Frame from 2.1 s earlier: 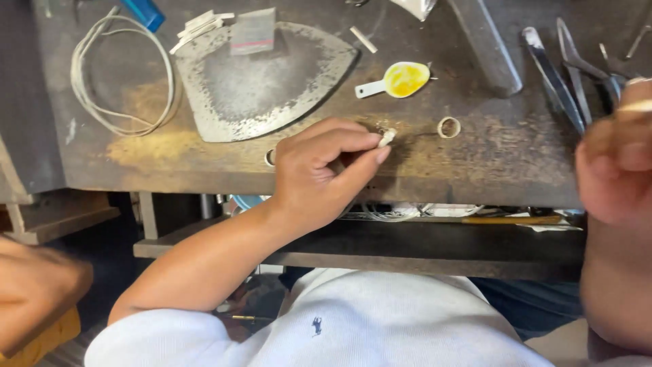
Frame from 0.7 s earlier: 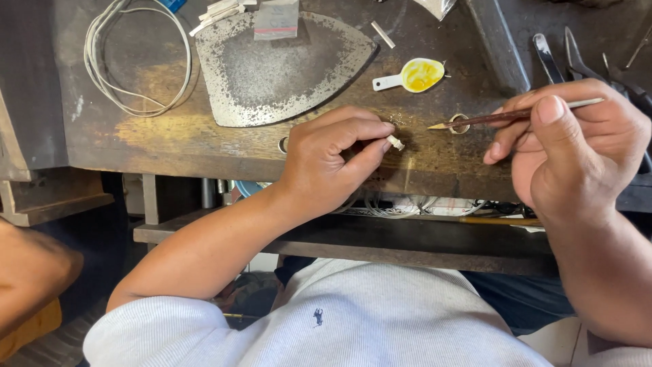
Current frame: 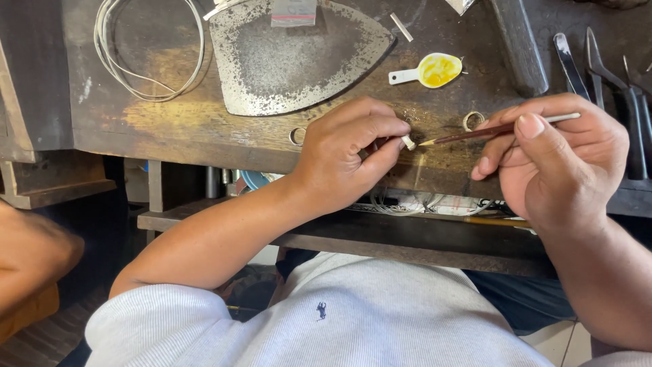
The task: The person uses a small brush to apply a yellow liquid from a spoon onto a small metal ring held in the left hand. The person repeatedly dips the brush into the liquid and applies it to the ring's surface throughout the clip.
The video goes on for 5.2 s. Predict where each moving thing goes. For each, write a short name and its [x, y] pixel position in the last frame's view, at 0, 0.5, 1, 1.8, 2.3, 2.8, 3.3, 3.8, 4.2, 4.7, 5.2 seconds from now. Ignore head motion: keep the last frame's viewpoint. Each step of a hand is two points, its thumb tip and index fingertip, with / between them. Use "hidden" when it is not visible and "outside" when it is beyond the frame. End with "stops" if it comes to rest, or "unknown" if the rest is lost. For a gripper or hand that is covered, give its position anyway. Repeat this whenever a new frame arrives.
small metal ring: [407, 142] [413, 141] [411, 140] [412, 141] [409, 146] [405, 151] [407, 145] [410, 139] [408, 141] [413, 141] [406, 158]
thin brown-handled brush: [499, 129] [496, 129] [495, 129] [499, 128] [535, 100] [524, 35] [512, 30] [511, 28] [506, 33] [506, 34] [519, 33]
left hand: [402, 134]/[407, 129] [402, 137]/[406, 134] [402, 136]/[404, 136] [403, 136]/[406, 133] [401, 138]/[409, 135] [402, 141]/[411, 141] [406, 141]/[409, 130] [410, 134]/[412, 126] [408, 135]/[410, 127] [411, 134]/[414, 128] [401, 150]/[413, 146]
right hand: [521, 119]/[505, 126] [517, 119]/[503, 126] [515, 119]/[499, 126] [519, 119]/[503, 124] [564, 86]/[550, 99] [534, 4]/[530, 25] outside/[520, 27] outside/[516, 29] [512, 5]/[514, 33] [511, 12]/[508, 37] [535, 3]/[523, 38]

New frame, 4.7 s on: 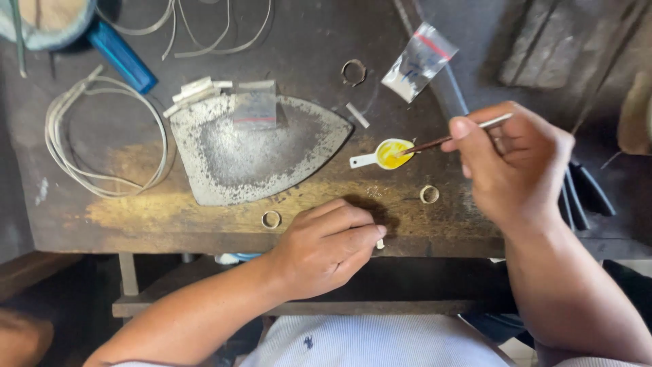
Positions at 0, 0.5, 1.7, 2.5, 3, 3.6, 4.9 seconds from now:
thin brown-handled brush: [452, 136] [462, 146] [469, 217] [464, 214] [454, 218] stops
right hand: [454, 118]/[454, 137] [472, 127]/[466, 148] [498, 197]/[480, 209] [485, 207]/[473, 209] [469, 213]/[461, 212] [466, 213]/[457, 209] [465, 218]/[458, 210]

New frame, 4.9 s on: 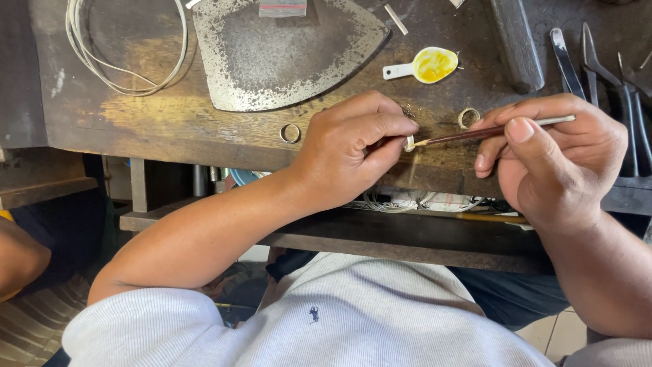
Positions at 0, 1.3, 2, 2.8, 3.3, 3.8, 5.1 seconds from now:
small metal ring: [410, 143] [410, 143] [409, 143] [405, 147] [416, 145] [424, 151] [408, 123]
thin brown-handled brush: [493, 131] [494, 129] [493, 129] [548, 98] [573, 82] outside hidden
left hand: [402, 132]/[416, 129] [403, 132]/[414, 129] [400, 132]/[414, 132] [402, 139]/[411, 134] [409, 149]/[411, 144] [414, 149]/[421, 149] [394, 123]/[402, 122]
right hand: [513, 121]/[502, 122] [512, 119]/[499, 123] [513, 118]/[502, 122] [579, 85]/[555, 97] [613, 67]/[588, 81] outside unknown

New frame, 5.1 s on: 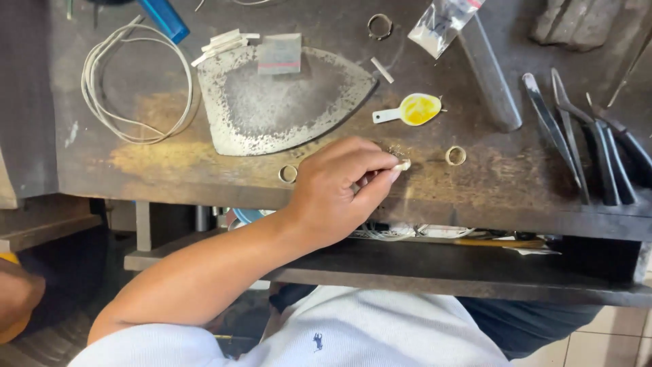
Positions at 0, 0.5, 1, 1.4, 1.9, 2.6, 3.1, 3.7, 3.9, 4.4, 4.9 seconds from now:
small metal ring: [402, 165] [397, 167] [405, 174] [393, 152] [414, 174] [410, 171] [410, 172] [411, 193] stops
thin brown-handled brush: hidden hidden hidden [523, 122] [521, 94] [493, 91] [496, 90] [484, 132] [478, 133] stops
left hand: [390, 165]/[397, 165] [391, 174]/[394, 170] [399, 179]/[400, 177] [387, 155]/[388, 150] [408, 178]/[406, 171] [405, 173]/[405, 168] [404, 173]/[405, 168] [408, 191]/[408, 186] stops

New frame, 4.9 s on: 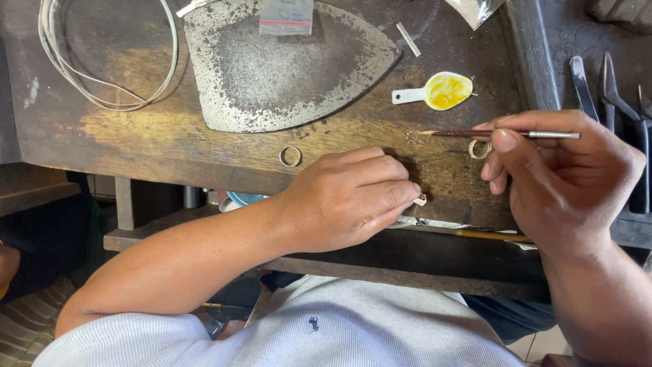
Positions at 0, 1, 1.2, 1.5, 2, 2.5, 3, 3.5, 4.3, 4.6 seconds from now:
small metal ring: [420, 200] [420, 203] [383, 190] [424, 197] [412, 197] [410, 197] [408, 196] [408, 196] [408, 183] [411, 178]
left hand: [414, 195]/[416, 192] [409, 200]/[414, 198] [372, 192]/[381, 186] [418, 194]/[421, 192] [408, 193]/[409, 191] [407, 194]/[408, 189] [404, 191]/[404, 188] [404, 193]/[405, 190] [401, 180]/[405, 175] [402, 171]/[415, 172]
right hand: [499, 127]/[501, 127] [490, 139]/[487, 130] [503, 137]/[498, 127] [505, 127]/[501, 121] [499, 123]/[498, 120] [498, 128]/[502, 117] [507, 126]/[504, 126] [502, 127]/[500, 124] [509, 124]/[503, 124] [514, 126]/[509, 113]

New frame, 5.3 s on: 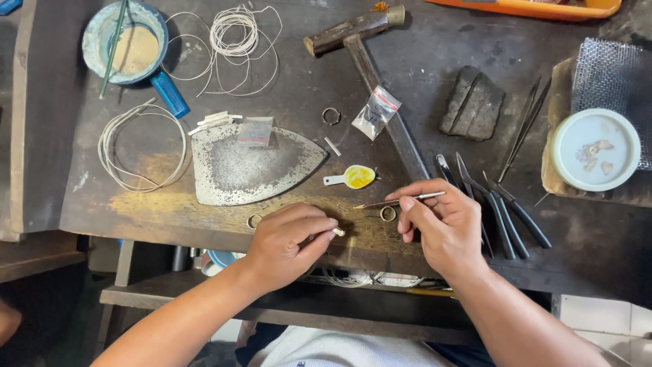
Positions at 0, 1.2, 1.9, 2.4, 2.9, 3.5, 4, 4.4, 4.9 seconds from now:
thin brown-handled brush: [398, 201] [402, 216] [403, 219] [394, 223] [391, 222] [392, 224] [391, 225] [393, 223] [408, 218]
right hand: [402, 198]/[398, 191] [412, 212]/[409, 216] [415, 215]/[413, 211] [402, 219]/[400, 218] [396, 219]/[396, 222] [396, 225]/[395, 220] [396, 232]/[398, 220] [400, 227]/[401, 221] [415, 213]/[416, 218]

